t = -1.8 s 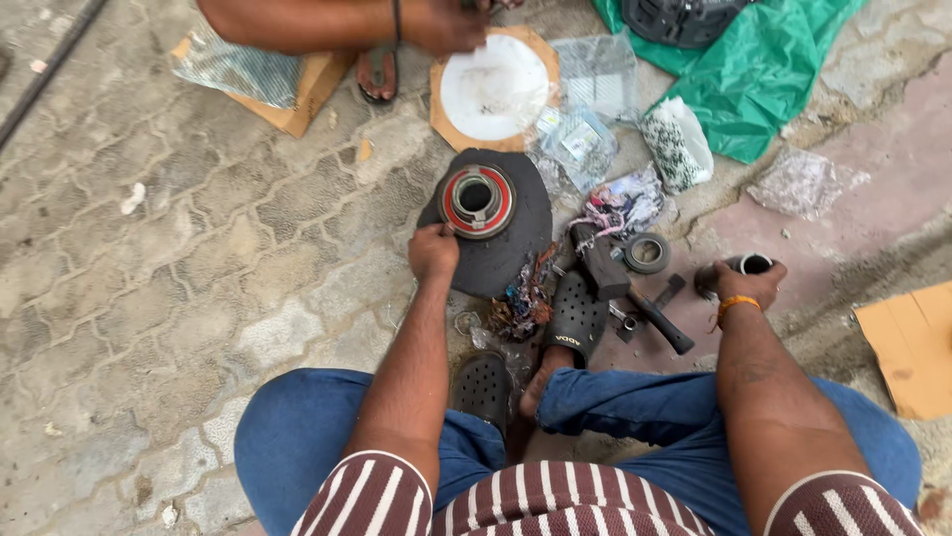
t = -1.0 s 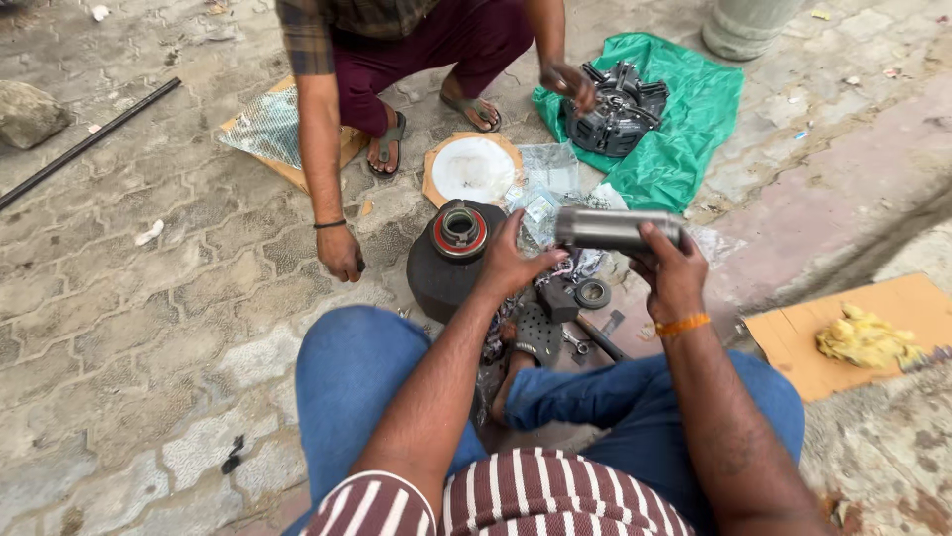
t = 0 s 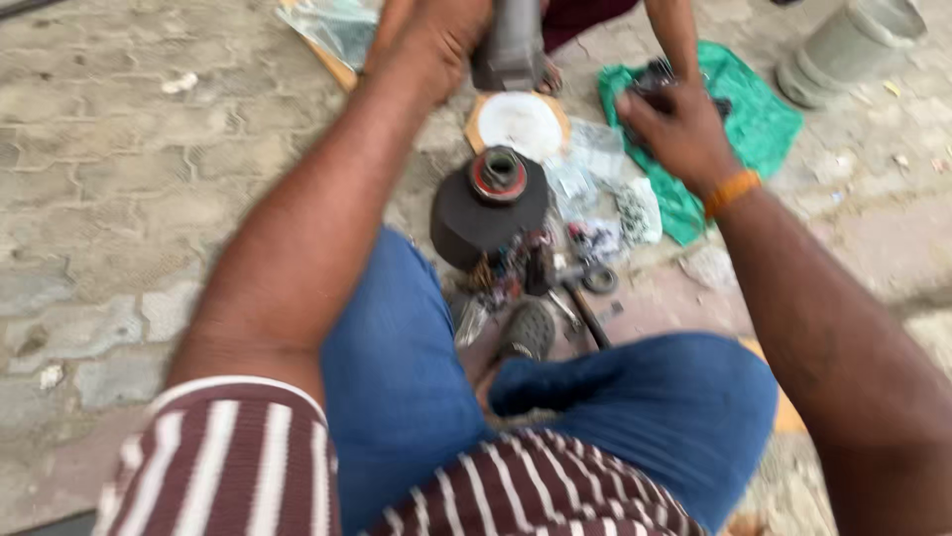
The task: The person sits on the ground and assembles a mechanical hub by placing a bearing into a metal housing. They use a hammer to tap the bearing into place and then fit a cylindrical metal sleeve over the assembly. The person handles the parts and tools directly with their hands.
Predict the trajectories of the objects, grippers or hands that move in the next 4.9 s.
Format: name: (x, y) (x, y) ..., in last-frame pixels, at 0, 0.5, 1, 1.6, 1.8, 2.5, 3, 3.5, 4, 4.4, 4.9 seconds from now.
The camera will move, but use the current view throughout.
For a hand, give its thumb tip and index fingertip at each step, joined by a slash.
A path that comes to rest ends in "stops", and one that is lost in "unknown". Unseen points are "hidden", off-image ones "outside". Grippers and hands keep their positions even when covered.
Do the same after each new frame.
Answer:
cylindrical steel sleeve with flange: (510, 33) (436, 91) (431, 63) (437, 97) (451, 94) (472, 116) (456, 128) (457, 146) (515, 167) (524, 191) (526, 176)
round bearing hub with red ring: (498, 174) (498, 174) (516, 175) (538, 176) (544, 186) (537, 191) (550, 173) (615, 145) (650, 163) (588, 106) (553, 107)
left hand: (536, 19)/outside (468, 104)/(460, 110) (473, 84)/(469, 90) (473, 126)/(458, 116) (487, 123)/(472, 116) (499, 154)/(485, 138) (476, 165)/(463, 141) (473, 182)/(461, 158) (519, 215)/(518, 168) (531, 239)/(532, 199) (534, 220)/(534, 190)
right hand: (617, 105)/(624, 116) (523, 209)/(543, 196) (502, 183)/(523, 158) (541, 179)/(567, 177) (544, 195)/(576, 194) (522, 192)/(570, 189) (559, 181)/(554, 187) (603, 186)/(652, 137) (633, 199)/(686, 159) (563, 157)/(641, 109) (539, 153)/(587, 112)

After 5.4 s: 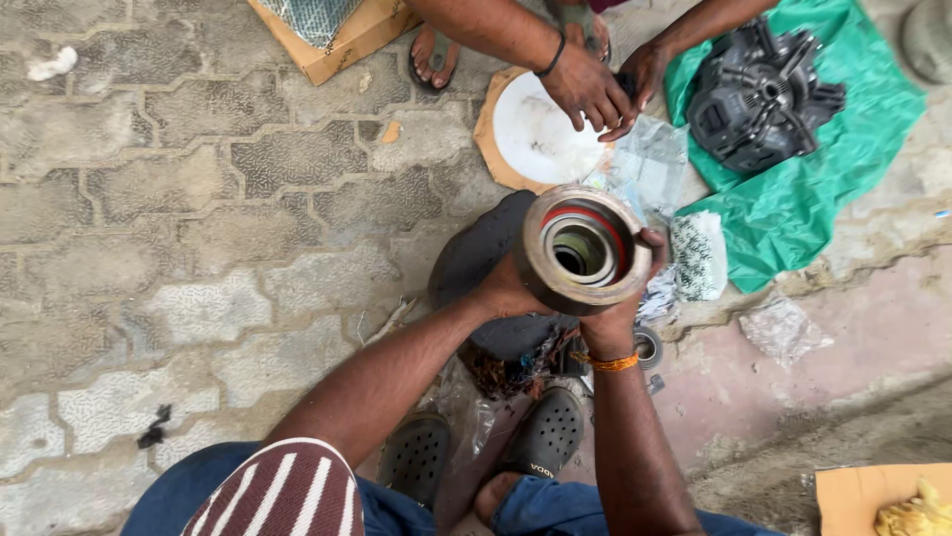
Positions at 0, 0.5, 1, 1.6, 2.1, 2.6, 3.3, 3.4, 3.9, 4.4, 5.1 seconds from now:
cylindrical steel sleeve with flange: (564, 265) (554, 279) (553, 282) (553, 282) (553, 282) (553, 282) (503, 257) (491, 240) (450, 202) (454, 184) (438, 164)
round bearing hub with red ring: (583, 250) (558, 264) (568, 261) (571, 262) (576, 252) (630, 239) (640, 288) (628, 289) (576, 282) (551, 262) (538, 257)
left hand: (569, 306)/(574, 235) (520, 224)/(523, 221) (535, 214)/(532, 249) (536, 221)/(528, 260) (540, 206)/(536, 240) (597, 190)/(576, 241) (527, 254)/(509, 229) (510, 225)/(493, 213) (423, 168)/(443, 171) (419, 149)/(443, 153) (397, 131)/(441, 130)
right hand: (556, 287)/(646, 228) (540, 308)/(623, 246) (540, 301)/(630, 231) (541, 296)/(585, 237) (544, 294)/(634, 219) (599, 296)/(682, 203) (667, 302)/(626, 282) (651, 297)/(621, 286) (578, 273)/(573, 290) (530, 240)/(545, 264) (595, 181)/(649, 157)

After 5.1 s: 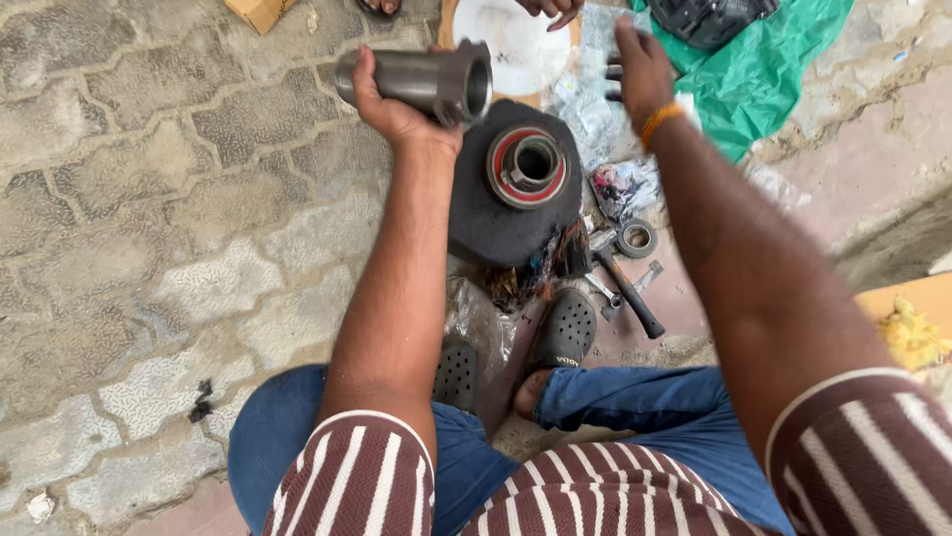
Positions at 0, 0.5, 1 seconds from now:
cylindrical steel sleeve with flange: (415, 82) (412, 68) (388, 38)
left hand: (369, 52)/(409, 48) (365, 38)/(405, 33) (336, 15)/outside
right hand: (570, 74)/(618, 41) (517, 199)/(530, 127) (524, 196)/(527, 135)

